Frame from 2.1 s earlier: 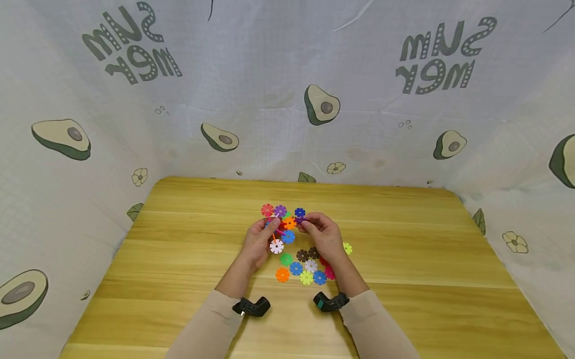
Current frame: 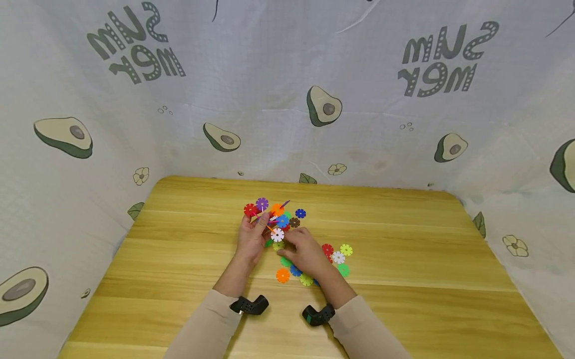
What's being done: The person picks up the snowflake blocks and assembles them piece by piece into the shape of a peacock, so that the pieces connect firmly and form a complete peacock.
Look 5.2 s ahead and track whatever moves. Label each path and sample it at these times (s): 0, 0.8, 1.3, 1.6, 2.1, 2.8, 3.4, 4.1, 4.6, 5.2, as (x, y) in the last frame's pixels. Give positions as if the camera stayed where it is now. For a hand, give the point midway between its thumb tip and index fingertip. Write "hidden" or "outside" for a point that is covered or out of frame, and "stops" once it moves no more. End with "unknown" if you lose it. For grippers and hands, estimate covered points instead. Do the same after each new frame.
multicolored snowflake block assembly: (269, 218) (266, 217) (269, 225) (271, 226) (273, 229) (274, 229) (267, 223) (271, 227) (278, 234) (277, 234)
purple snowflake block: (285, 203) (278, 199) (287, 213) (290, 214) (292, 218) (292, 218) (285, 211) (293, 223) (299, 234) (297, 238)
yellow snowflake block: (279, 246) (290, 235) (294, 221) (294, 222) (293, 226) (293, 225) (287, 218) (292, 230) (295, 243) (291, 245)
green snowflake block: (284, 261) (284, 261) (284, 261) (284, 261) (284, 261) (284, 261) (286, 257) (302, 223) (298, 227) (296, 230)
left hand: (274, 211) (276, 213) (282, 217) (284, 218) (285, 221) (286, 221) (277, 212) (282, 215) (290, 221) (289, 222)
right hand: (289, 250) (300, 230) (307, 224) (306, 225) (304, 226) (304, 226) (293, 259) (313, 225) (311, 226) (308, 229)

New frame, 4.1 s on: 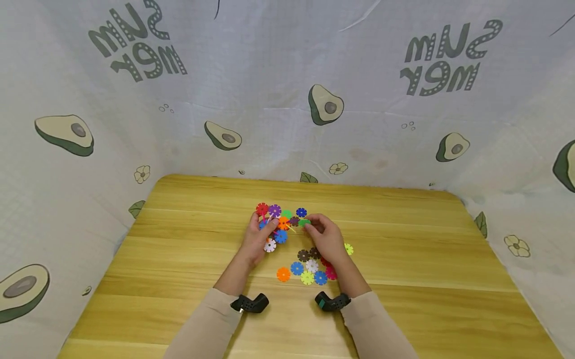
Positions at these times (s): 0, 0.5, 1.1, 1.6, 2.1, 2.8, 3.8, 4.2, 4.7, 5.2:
purple snowflake block: (294, 222) (300, 233) (298, 237) (298, 236) (304, 232) (291, 212) stops
yellow snowflake block: (293, 229) (296, 242) (292, 244) (291, 242) (301, 239) (291, 220) stops
green snowflake block: (304, 222) (299, 226) (297, 229) (296, 228) (301, 224) (286, 210) stops
brown snowflake block: (303, 255) (303, 255) (303, 255) (303, 255) (303, 255) (302, 255) (298, 227) stops
left hand: (283, 214) (291, 220) (290, 221) (290, 219) (295, 220) (278, 213) (286, 219) stops
right hand: (314, 224) (312, 225) (309, 228) (307, 228) (314, 221) (308, 253) (311, 230) stops

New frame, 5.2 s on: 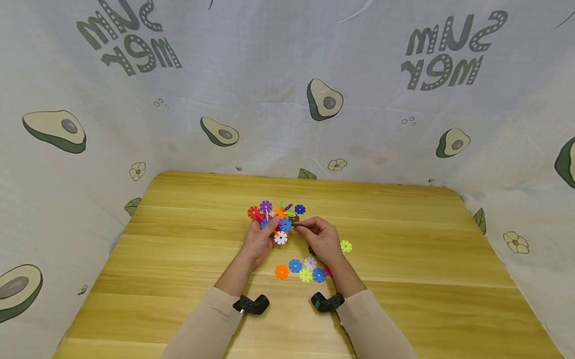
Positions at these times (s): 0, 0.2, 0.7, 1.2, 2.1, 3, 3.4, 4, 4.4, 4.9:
brown snowflake block: (311, 250) (311, 250) (311, 250) (311, 250) (313, 250) (303, 223) (301, 225) stops
left hand: (283, 217) (283, 216) (285, 218) (287, 219) (286, 216) (292, 219) stops
right hand: (308, 227) (307, 227) (307, 228) (307, 228) (321, 243) (317, 226) (311, 228) (311, 230) (323, 228) (332, 243)

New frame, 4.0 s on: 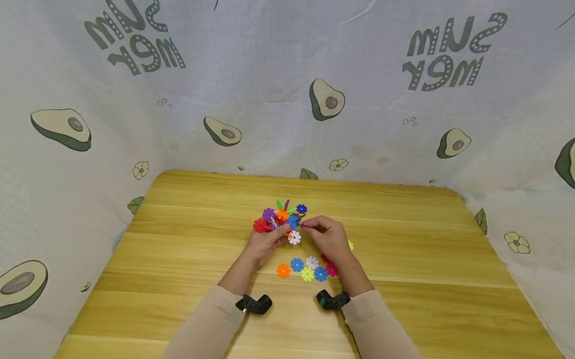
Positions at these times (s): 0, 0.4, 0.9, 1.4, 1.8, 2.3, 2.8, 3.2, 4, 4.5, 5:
multicolored snowflake block assembly: (279, 222) (278, 221) (277, 220) (280, 219) (285, 226) (286, 227) (285, 228) (274, 217) (271, 218) (282, 233) (289, 240)
yellow snowflake block: hidden hidden hidden hidden (304, 218) hidden hidden hidden hidden (299, 239) (305, 252)
green snowflake block: (279, 204) (278, 203) (279, 203) (286, 202) hidden hidden hidden hidden hidden (301, 225) (309, 237)
brown snowflake block: hidden hidden (301, 218) (304, 221) (308, 231) hidden hidden hidden hidden hidden hidden
brown snowflake block: (304, 225) (302, 224) (301, 226) (303, 230) (305, 239) (305, 241) (304, 243) (298, 225) (288, 232) (285, 258) hidden
red snowflake block: hidden (328, 245) (324, 240) (321, 234) (313, 226) (309, 227) (307, 228) hidden hidden hidden hidden
orange snowflake block: (284, 270) (284, 270) (284, 270) (284, 270) (284, 270) (284, 270) (284, 270) (284, 270) (292, 252) (312, 219) (307, 221)
left hand: (298, 221) (297, 220) (297, 219) (296, 220) (300, 226) (301, 228) (301, 229) (290, 217) (281, 210) (292, 217) (303, 226)
right hand: (313, 229) (325, 227) (333, 242) (330, 235) (327, 225) (322, 227) (319, 229) (315, 230) (301, 253) (326, 220) (322, 220)

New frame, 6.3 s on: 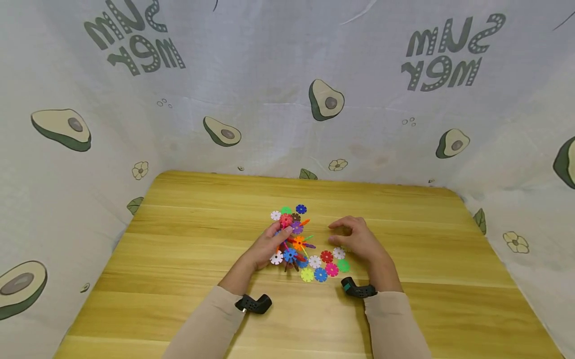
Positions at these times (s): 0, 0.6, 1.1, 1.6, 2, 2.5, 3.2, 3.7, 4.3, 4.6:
white snowflake block: (339, 253) (328, 239) (322, 233) (309, 227) stops
red snowflake block: (326, 256) (326, 256) (326, 256) (326, 256) (326, 256) (326, 256) (326, 256) (324, 253) (318, 224) (308, 223)
right hand: (340, 234) (342, 240) (334, 234) (323, 230) (320, 231) (320, 232) (330, 238) (333, 256) (329, 228) (321, 228)

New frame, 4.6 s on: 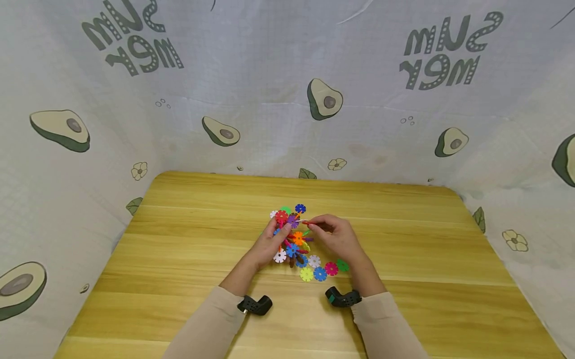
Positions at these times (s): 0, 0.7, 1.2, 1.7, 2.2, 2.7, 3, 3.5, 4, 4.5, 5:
multicolored snowflake block assembly: (288, 236) (291, 244) (294, 250) (293, 249) (292, 247) (280, 227) (272, 221) (274, 220) (276, 221) (291, 240) (296, 254)
green snowflake block: (309, 237) (311, 245) (316, 254) (315, 253) (315, 251) hidden hidden hidden hidden hidden hidden
orange snowflake block: hidden hidden (314, 234) (314, 236) (313, 237) (291, 206) (275, 199) (287, 208) (298, 216) (310, 225) (320, 245)
white snowflake block: (306, 225) (309, 232) (315, 242) (314, 243) (311, 243) hidden hidden hidden hidden (310, 233) (317, 253)
red snowflake block: (307, 222) (318, 216) (311, 226) (311, 228) (310, 231) (284, 202) (269, 197) (270, 197) (275, 196) (305, 219) (317, 237)
light blue snowflake block: (302, 261) (302, 261) (302, 261) (302, 261) (302, 261) (302, 261) (302, 261) (302, 250) (308, 233) (318, 215) (312, 224)
left hand: (299, 219) (306, 231) (309, 233) (304, 230) (308, 232) (287, 212) (278, 210) (280, 210) (281, 210) (301, 223) (307, 236)
right hand: (320, 228) (331, 214) (322, 221) (321, 225) (321, 227) (317, 241) (310, 256) (309, 253) (315, 236) (331, 214) (325, 220)

